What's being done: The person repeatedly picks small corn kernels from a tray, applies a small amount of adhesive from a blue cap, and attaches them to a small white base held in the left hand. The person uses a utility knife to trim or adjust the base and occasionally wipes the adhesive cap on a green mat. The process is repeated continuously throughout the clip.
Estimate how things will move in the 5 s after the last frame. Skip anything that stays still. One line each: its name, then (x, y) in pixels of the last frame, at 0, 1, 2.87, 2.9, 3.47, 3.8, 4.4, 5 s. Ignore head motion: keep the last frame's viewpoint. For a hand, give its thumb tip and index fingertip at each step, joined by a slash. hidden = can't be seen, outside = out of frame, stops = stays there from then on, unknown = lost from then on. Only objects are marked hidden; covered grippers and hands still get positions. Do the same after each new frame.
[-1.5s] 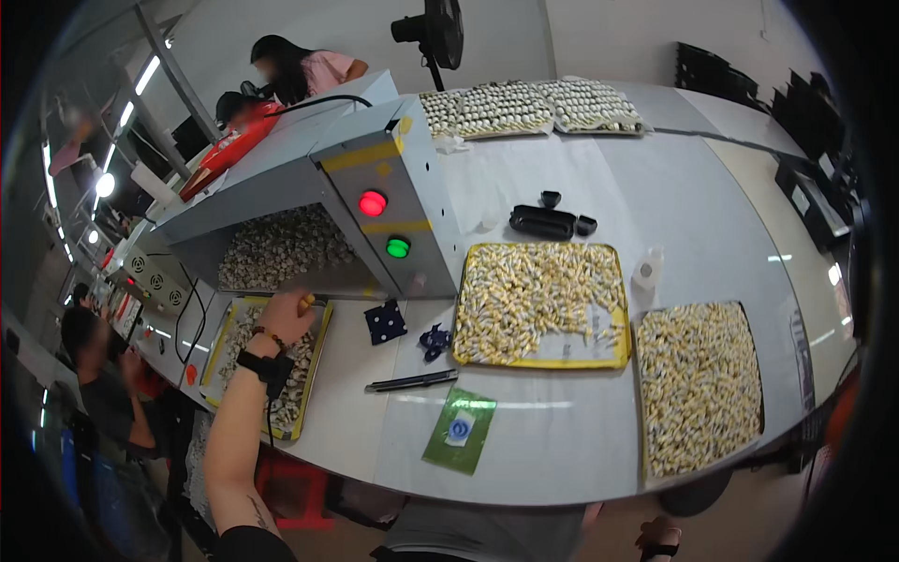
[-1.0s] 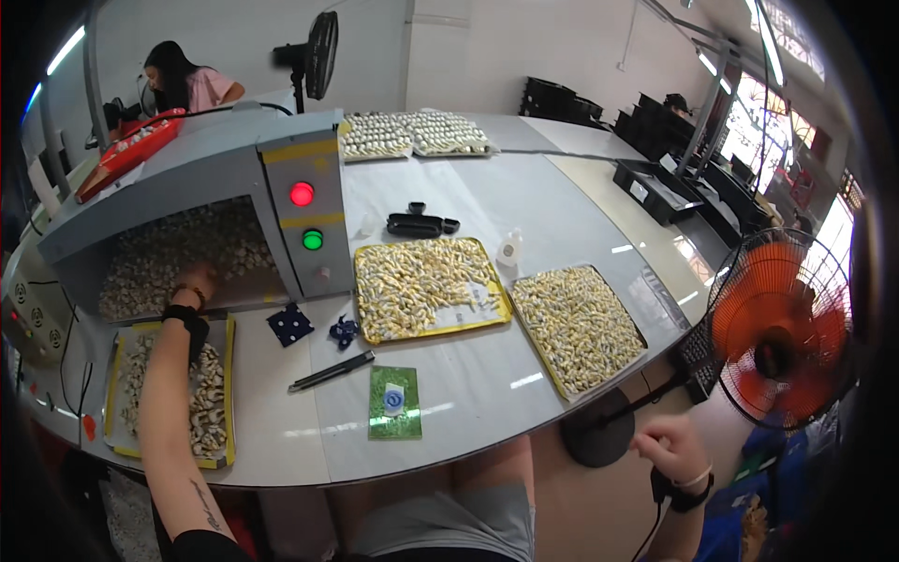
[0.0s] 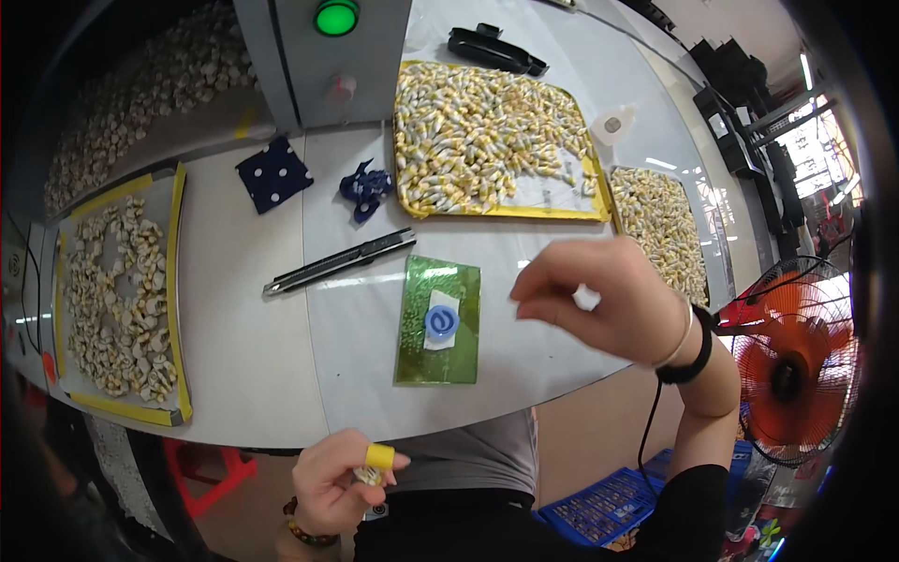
small white and gold figurine body: (368, 476) (417, 457) (460, 437) (458, 438) (400, 441) (390, 452) (428, 458) (477, 470)
kernel-shaped white and yellow piece: hidden hidden hidden hidden hidden hidden (454, 461) (493, 480)
left hand: (382, 491)/(388, 460) (373, 454)/(439, 444) (436, 448)/(459, 421) (433, 452)/(456, 422) (401, 465)/(397, 416) (391, 481)/(382, 424) (452, 470)/(423, 438) (486, 482)/(476, 452)
right hand: (527, 314)/(529, 298) (513, 402)/(488, 399) (652, 291)/(654, 286) (653, 291)/(654, 286) (666, 285)/(666, 275) (486, 328)/(484, 320) (487, 429)/(480, 422) (496, 461)/(500, 455)

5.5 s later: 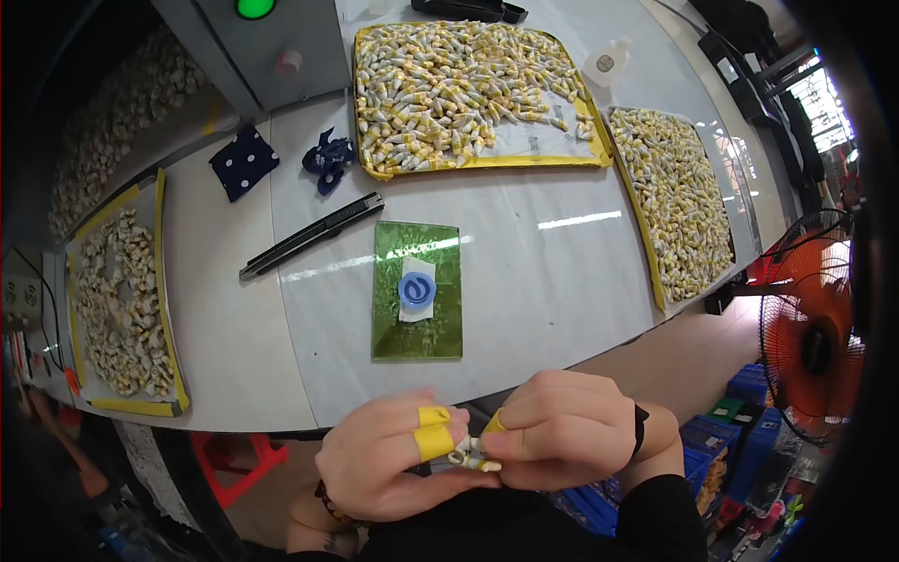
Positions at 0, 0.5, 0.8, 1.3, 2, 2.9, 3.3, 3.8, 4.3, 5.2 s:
small white and gold figurine body: (465, 454) (466, 459) (481, 468) (425, 463) hidden hidden hidden hidden hidden hidden
small white and gold figurine body: hidden hidden hidden hidden hidden (422, 470) (386, 449) (347, 449) (390, 444) hidden
left hand: (482, 453)/(467, 426) (461, 465)/(464, 427) (473, 468)/(470, 446) (404, 469)/(392, 448) (171, 113)/(164, 94) (417, 491)/(435, 453) (378, 470)/(392, 418) (315, 463)/(360, 425) (352, 437)/(405, 433) (423, 454)/(432, 424)
right hand: (492, 446)/(487, 438) (486, 476)/(486, 456) (492, 481)/(494, 457) (505, 467)/(511, 433) (611, 409)/(609, 398) (593, 120)/(590, 116) (486, 307)/(462, 307) (466, 299)/(455, 288) (449, 410)/(413, 403) (510, 415)/(485, 404)

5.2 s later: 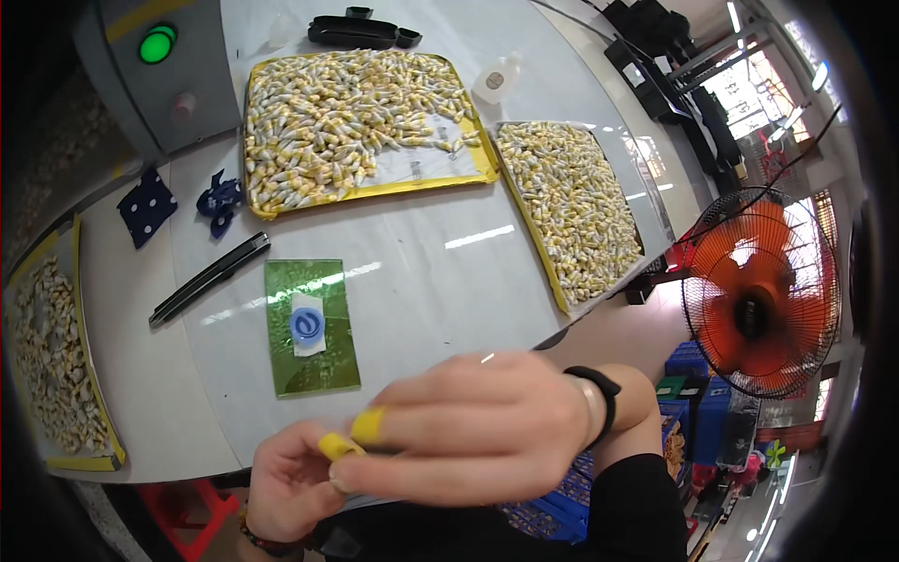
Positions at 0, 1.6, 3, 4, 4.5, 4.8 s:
small white and gold figurine body: hidden (300, 451) (385, 474) (391, 482) hidden hidden
left hand: (339, 484)/(344, 454) (280, 478)/(310, 430) (409, 479)/(374, 453) (384, 489)/(375, 471) (37, 276)/(28, 248) (86, 151)/(82, 135)
right hand: (408, 438)/(376, 431) (344, 333)/(337, 326) (408, 466)/(398, 466) (406, 493)/(394, 474) (507, 396)/(506, 373) (529, 407)/(530, 386)

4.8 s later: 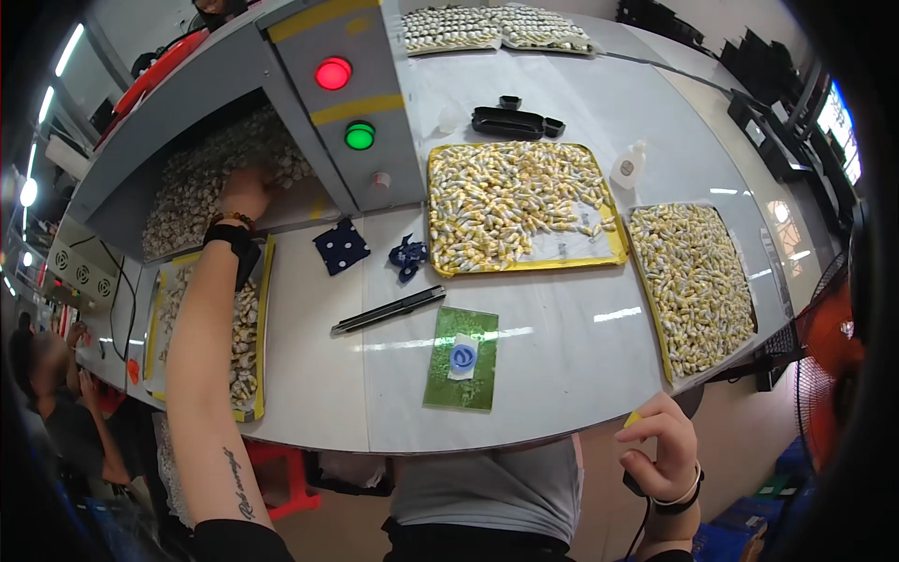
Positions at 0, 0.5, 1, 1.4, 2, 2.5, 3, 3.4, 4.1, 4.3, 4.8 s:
small white and gold figurine body: hidden hidden (416, 472) (392, 463) (415, 460) (454, 468) (471, 468) (459, 457) (433, 461) (427, 463) (399, 462)
kernel-shaped white and yellow piece: hidden hidden (502, 342) hidden hidden hidden hidden hidden (441, 471) (435, 472) (405, 473)
left hand: (271, 188)/(266, 174) (285, 418)/(289, 392) (401, 477)/(419, 460) (367, 469)/(401, 449) (382, 464)/(432, 450) (426, 452)/(475, 462) (455, 466)/(487, 453) (454, 486)/(462, 442) (436, 480)/(436, 445) (428, 484)/(430, 445) (401, 478)/(398, 441)
right hand: (616, 455)/(619, 434) (626, 239)/(621, 231) (520, 335)/(515, 329) (497, 357)/(489, 350) (488, 376)/(487, 372) (476, 441)/(455, 440) (489, 448)/(470, 442) (692, 296)/(691, 277) (577, 358)/(571, 348) (501, 368)/(500, 363) (486, 368)/(487, 362)

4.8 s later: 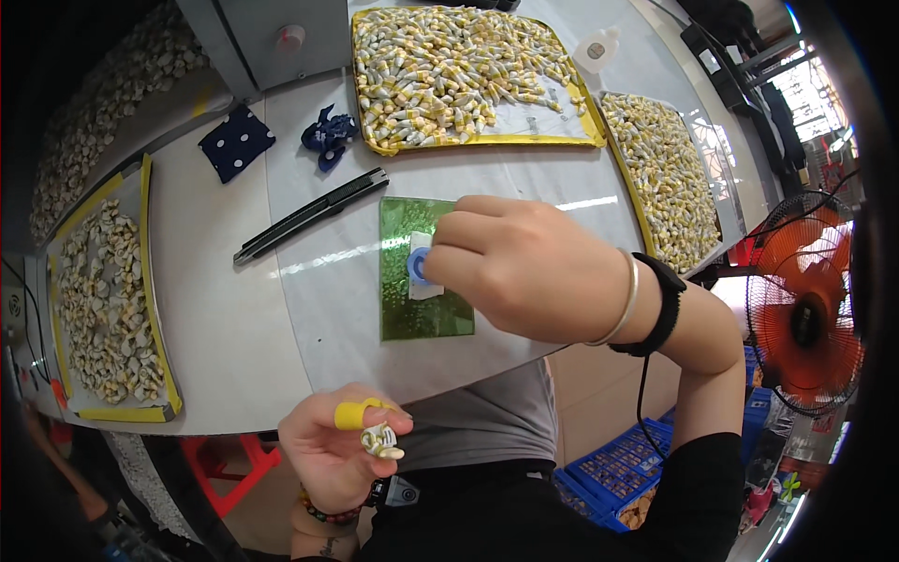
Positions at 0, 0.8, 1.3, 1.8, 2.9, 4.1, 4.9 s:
small white and gold figurine body: (378, 440) (459, 447) (472, 433) (473, 433) hidden hidden hidden
small white and gold figurine body: hidden hidden hidden hidden hidden (462, 423) (443, 427)
kernel-shaped white and yellow piece: (392, 454) (484, 462) (492, 450) hidden hidden hidden hidden
left hand: (393, 469)/(364, 406) (479, 457)/(442, 431) (486, 457)/(461, 403) (476, 454)/(471, 397) (109, 144)/(104, 131) (430, 450)/(476, 397) (397, 448)/(473, 401)
right hand: (462, 278)/(464, 271) (492, 436)/(495, 433) (503, 437)/(499, 422) (485, 437)/(484, 399) (584, 379)/(584, 363) (551, 105)/(548, 97) (492, 274)/(479, 256)

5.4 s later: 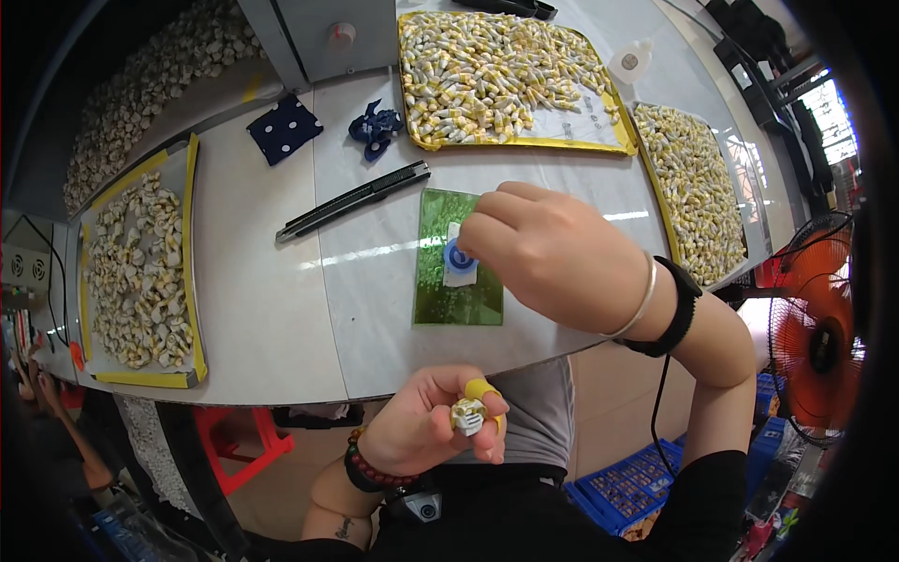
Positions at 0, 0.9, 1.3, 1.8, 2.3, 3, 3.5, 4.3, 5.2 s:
small white and gold figurine body: (468, 416) (480, 439) (463, 414) (442, 385) (426, 384) (432, 384) (439, 387) (439, 388) (451, 419)
kernel-shaped white and yellow piece: hidden hidden hidden (462, 393) (444, 390) (454, 390) (465, 392) (466, 395) (477, 425)
left hand: (406, 417)/(499, 403) (444, 420)/(503, 417) (467, 396)/(498, 373) (460, 400)/(432, 359) (443, 407)/(414, 357) (450, 411)/(420, 356) (455, 416)/(426, 359) (457, 420)/(427, 360) (475, 424)/(445, 391)
right hand: (498, 260)/(497, 250) (500, 425)/(489, 408) (525, 387)/(506, 372) (687, 202)/(684, 188) (697, 201)/(697, 200) (573, 235)/(598, 225) (500, 254)/(491, 244) (517, 266)/(497, 251) (498, 386)/(503, 381)

